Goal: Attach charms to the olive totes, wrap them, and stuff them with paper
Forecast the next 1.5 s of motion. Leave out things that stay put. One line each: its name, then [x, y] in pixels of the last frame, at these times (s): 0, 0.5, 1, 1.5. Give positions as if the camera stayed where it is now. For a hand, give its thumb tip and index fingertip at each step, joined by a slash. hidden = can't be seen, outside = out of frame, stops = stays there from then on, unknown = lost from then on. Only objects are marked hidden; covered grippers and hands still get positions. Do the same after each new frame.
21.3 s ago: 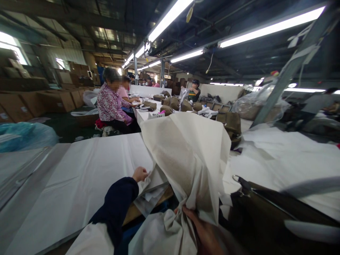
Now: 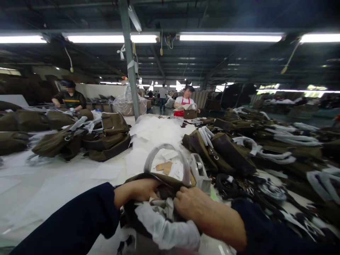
left hand: [164, 195]/[167, 194] [155, 211]/[167, 196] [140, 198]/[148, 196] [147, 207]/[158, 203]
right hand: [183, 209]/[180, 210] [174, 212]/[173, 208] [161, 210]/[160, 212] [173, 206]/[170, 202]

